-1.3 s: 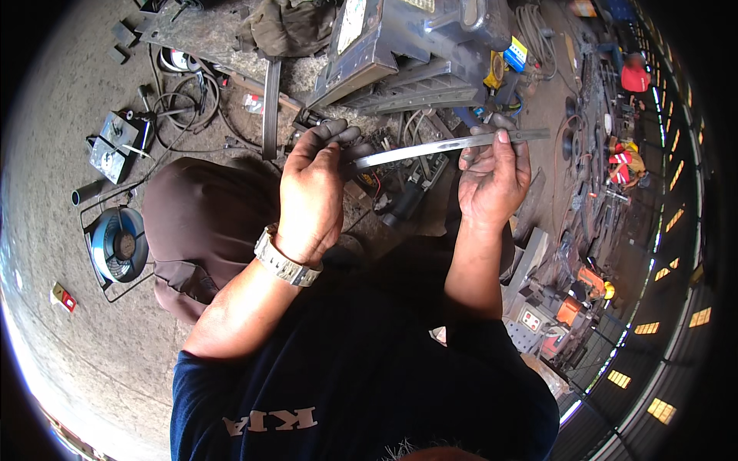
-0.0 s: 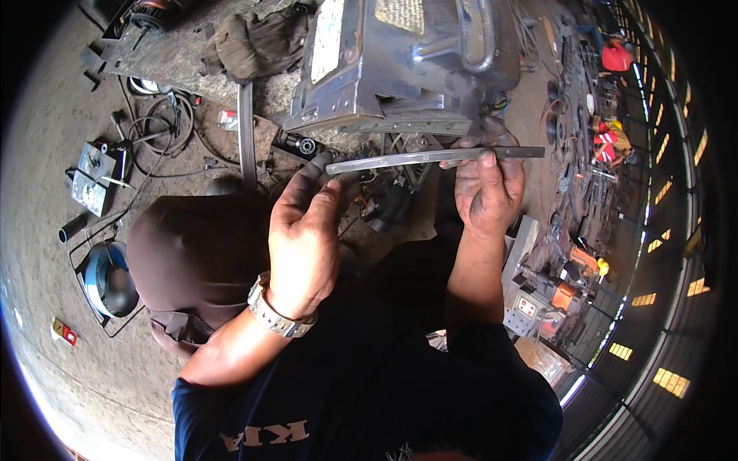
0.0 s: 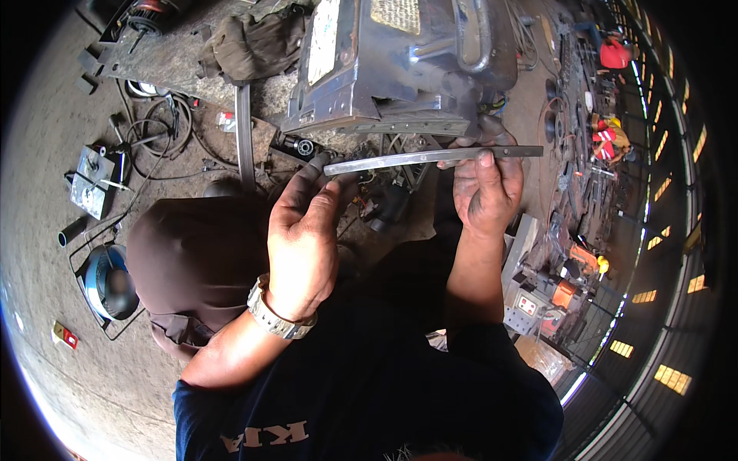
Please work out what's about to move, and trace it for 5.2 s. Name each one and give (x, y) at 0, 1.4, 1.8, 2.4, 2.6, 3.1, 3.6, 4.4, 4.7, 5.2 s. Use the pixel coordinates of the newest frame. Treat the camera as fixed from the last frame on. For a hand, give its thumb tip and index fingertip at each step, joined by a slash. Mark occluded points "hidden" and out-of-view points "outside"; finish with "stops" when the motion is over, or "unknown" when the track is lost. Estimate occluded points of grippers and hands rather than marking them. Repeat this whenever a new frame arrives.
long flat metal strip with holes: (434, 156) (456, 155) (459, 157) (452, 172) (451, 170) (447, 157) (448, 169) (399, 198) (318, 179) (253, 115)
dirty olive-brown rag: (253, 48) (253, 48) (253, 48) (253, 48) (253, 48) (253, 48) (241, 28) (211, 56) (241, 95) (221, 123)
left hand: (328, 183)/(329, 160) (352, 189)/(361, 188) (351, 199)/(355, 197) (374, 208)/(373, 193) (371, 207)/(369, 192) (383, 214)/(385, 206) (239, 38)/(214, 10) (176, 80)/(157, 54) (214, 79)/(199, 52) (214, 110)/(198, 82)
right hand: (486, 158)/(485, 118) (498, 155)/(509, 124) (491, 157)/(500, 132) (475, 174)/(474, 154) (471, 171)/(469, 145) (447, 174)/(440, 153) (461, 169)/(448, 164) (398, 205)/(405, 190) (322, 189)/(329, 175) (268, 142)/(278, 120)

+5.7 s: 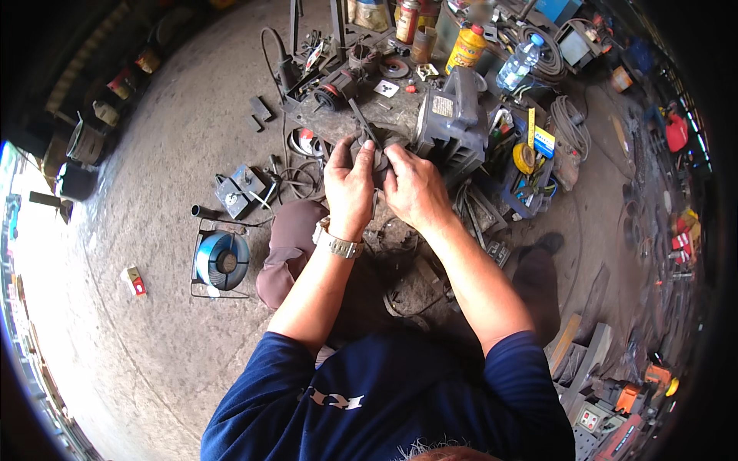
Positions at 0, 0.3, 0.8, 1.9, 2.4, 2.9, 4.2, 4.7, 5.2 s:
long flat metal strip with holes: (379, 151) (367, 150) (377, 151) (383, 130) (413, 104) (455, 106) (368, 153) (381, 199) (443, 241)
dirty olive-brown rag: (371, 154) (379, 147) (364, 151) (387, 153) (387, 155) (358, 154) (381, 163) (379, 169) (385, 103)
left hand: (372, 145)/(367, 137) (369, 142)/(362, 138) (385, 154)/(369, 133) (397, 154)/(375, 153) (403, 163)/(381, 161) (381, 146)/(367, 153) (370, 136)/(349, 146) (361, 134)/(355, 142) (386, 105)/(375, 102)
right hand: (389, 172)/(394, 160) (385, 176)/(390, 167) (369, 123)/(385, 121) (377, 80)/(391, 79) (429, 36)/(440, 35) (506, 31)/(500, 38) (389, 195)/(392, 175) (408, 242)/(409, 231) (455, 286)/(456, 279)

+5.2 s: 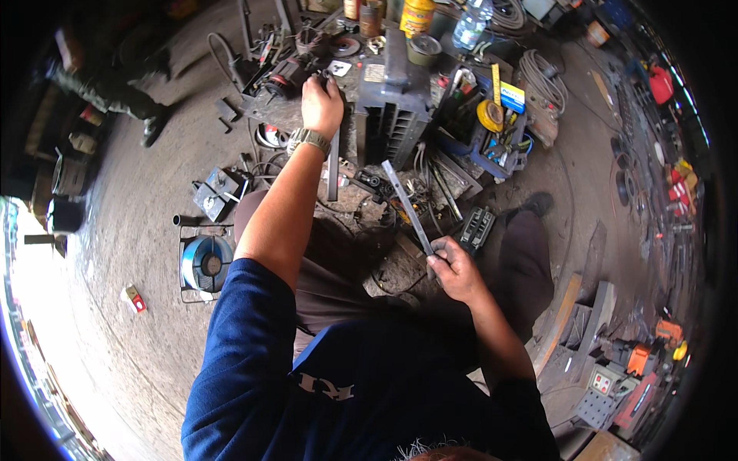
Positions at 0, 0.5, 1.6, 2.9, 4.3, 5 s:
long flat metal strip with holes: (409, 212) (424, 188) (393, 198) (412, 168) (438, 162) (429, 148)
dirty olive-brown rag: (330, 83) (325, 111) stops
left hand: (334, 85)/(323, 84) (293, 95)/(288, 99) (391, 158)/(393, 163) (402, 172)/(399, 156) (415, 180)/(422, 180) (407, 169)/(408, 164)
right hand: (429, 258)/(430, 250) (428, 242)/(429, 229) (403, 238)/(403, 229) (428, 181)/(432, 166) (458, 129)/(461, 132) (448, 135)/(446, 122)

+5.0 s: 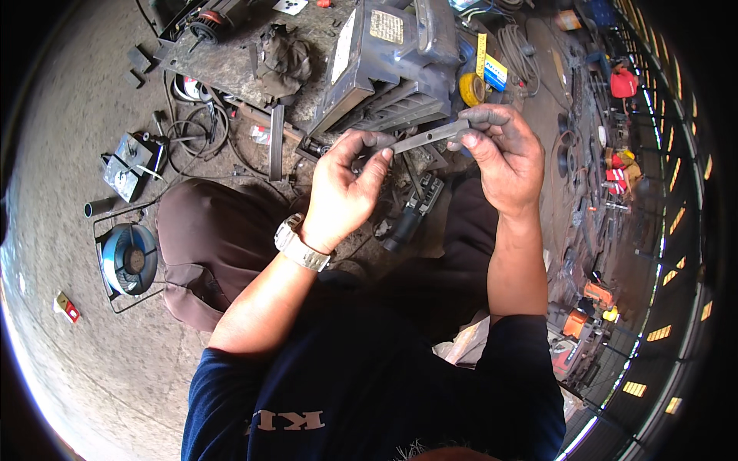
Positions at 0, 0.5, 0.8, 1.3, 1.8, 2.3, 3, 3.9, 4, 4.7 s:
long flat metal strip with holes: (427, 137) (415, 116) (415, 115) (412, 116) (414, 118) (400, 119) stops
left hand: (388, 155)/(387, 147) (383, 133)/(379, 125) (387, 135)/(382, 127) (384, 134)/(381, 125) (380, 133)/(376, 124) (356, 141)/(361, 127) (355, 144)/(347, 137) (365, 145)/(352, 140) (365, 144)/(352, 140) (360, 140)/(349, 136)
right hand: (463, 132)/(463, 114) (446, 109)/(455, 96) (444, 110)/(453, 99) (439, 115)/(449, 99) (436, 125)/(456, 95) (434, 117)/(435, 102) (436, 116)/(435, 100) (440, 120)/(441, 106) (440, 120)/(441, 106) (440, 116)/(435, 103)

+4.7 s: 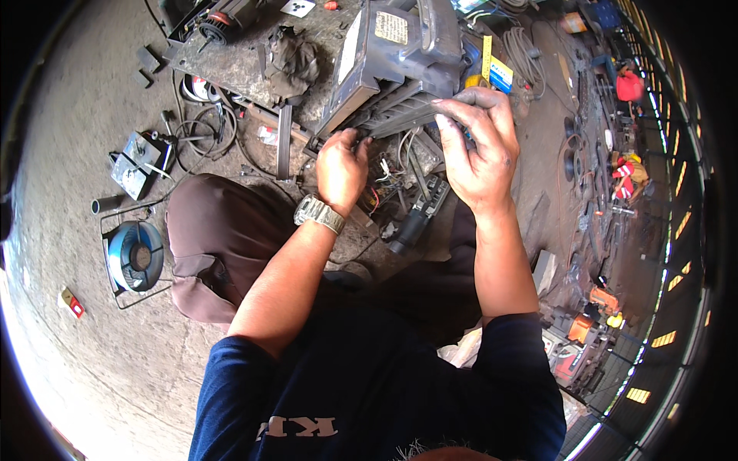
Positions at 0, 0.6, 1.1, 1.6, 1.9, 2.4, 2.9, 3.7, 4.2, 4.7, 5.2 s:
long flat metal strip with holes: (404, 120) (423, 117) (408, 165) (404, 171) (415, 195) (452, 186) (489, 199) (467, 159) (493, 169) (484, 176) (472, 187)
dirty olive-brown rag: (292, 62) (292, 62) hidden hidden hidden (271, 54) (309, 80) (481, 183) (500, 185) (501, 153) (510, 119)
left hand: (367, 141)/(356, 137) (371, 134)/(365, 128) (362, 131)/(357, 126) (356, 131)/(353, 123) (354, 136)/(346, 124) (283, 72)/(259, 61) (279, 134)/(257, 109) (496, 187)/(483, 183) (506, 211)/(498, 194) (514, 175)/(510, 167) (523, 135)/(518, 134)
right hand: (445, 115)/(440, 102) (445, 116)/(445, 101) (413, 191)/(429, 176) (408, 196)/(405, 199) (420, 213)/(413, 214) (448, 243)/(439, 235) (460, 237)/(456, 233) (446, 218)/(451, 207) (466, 228)/(470, 218) (468, 229)/(474, 218) (455, 248)/(464, 238)

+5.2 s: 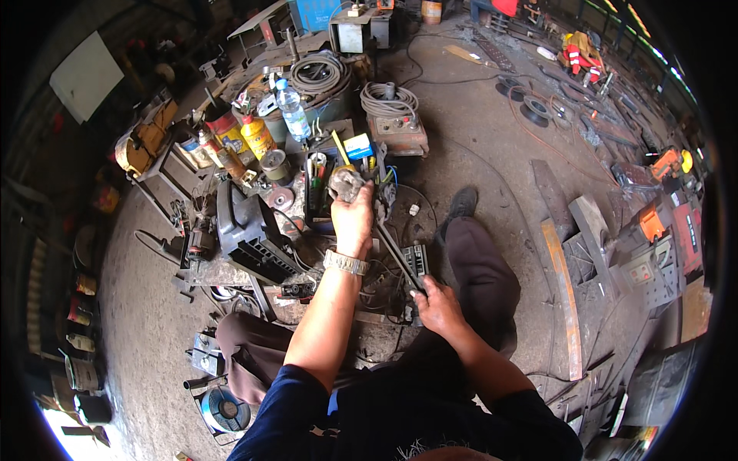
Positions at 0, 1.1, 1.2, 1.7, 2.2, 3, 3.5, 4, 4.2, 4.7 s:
long flat metal strip with holes: (389, 242) (407, 229) (411, 219) (413, 228) (421, 253) (432, 248) (419, 264) (404, 261) (399, 260) (387, 251)
dirty olive-brown rag: (347, 184) (395, 212) (404, 221) (404, 246) (405, 270) (399, 289) (388, 272) (397, 270) (394, 268) (373, 255)
left hand: (366, 182)/(366, 184) (412, 212)/(409, 209) (422, 224)/(417, 222) (418, 254)/(410, 242) (412, 283)/(399, 263) (401, 304)/(393, 289) (390, 273)/(374, 266) (406, 272)/(395, 264) (401, 270)/(391, 262) (379, 252)/(383, 247)
right hand: (414, 293)/(420, 280) (416, 279)/(422, 268) (415, 271)/(422, 266) (420, 264)/(417, 247) (439, 230)/(430, 223) (488, 187)/(473, 197) (442, 212)/(428, 214) (408, 230)/(403, 230) (397, 235)/(394, 235) (405, 266)/(402, 260)

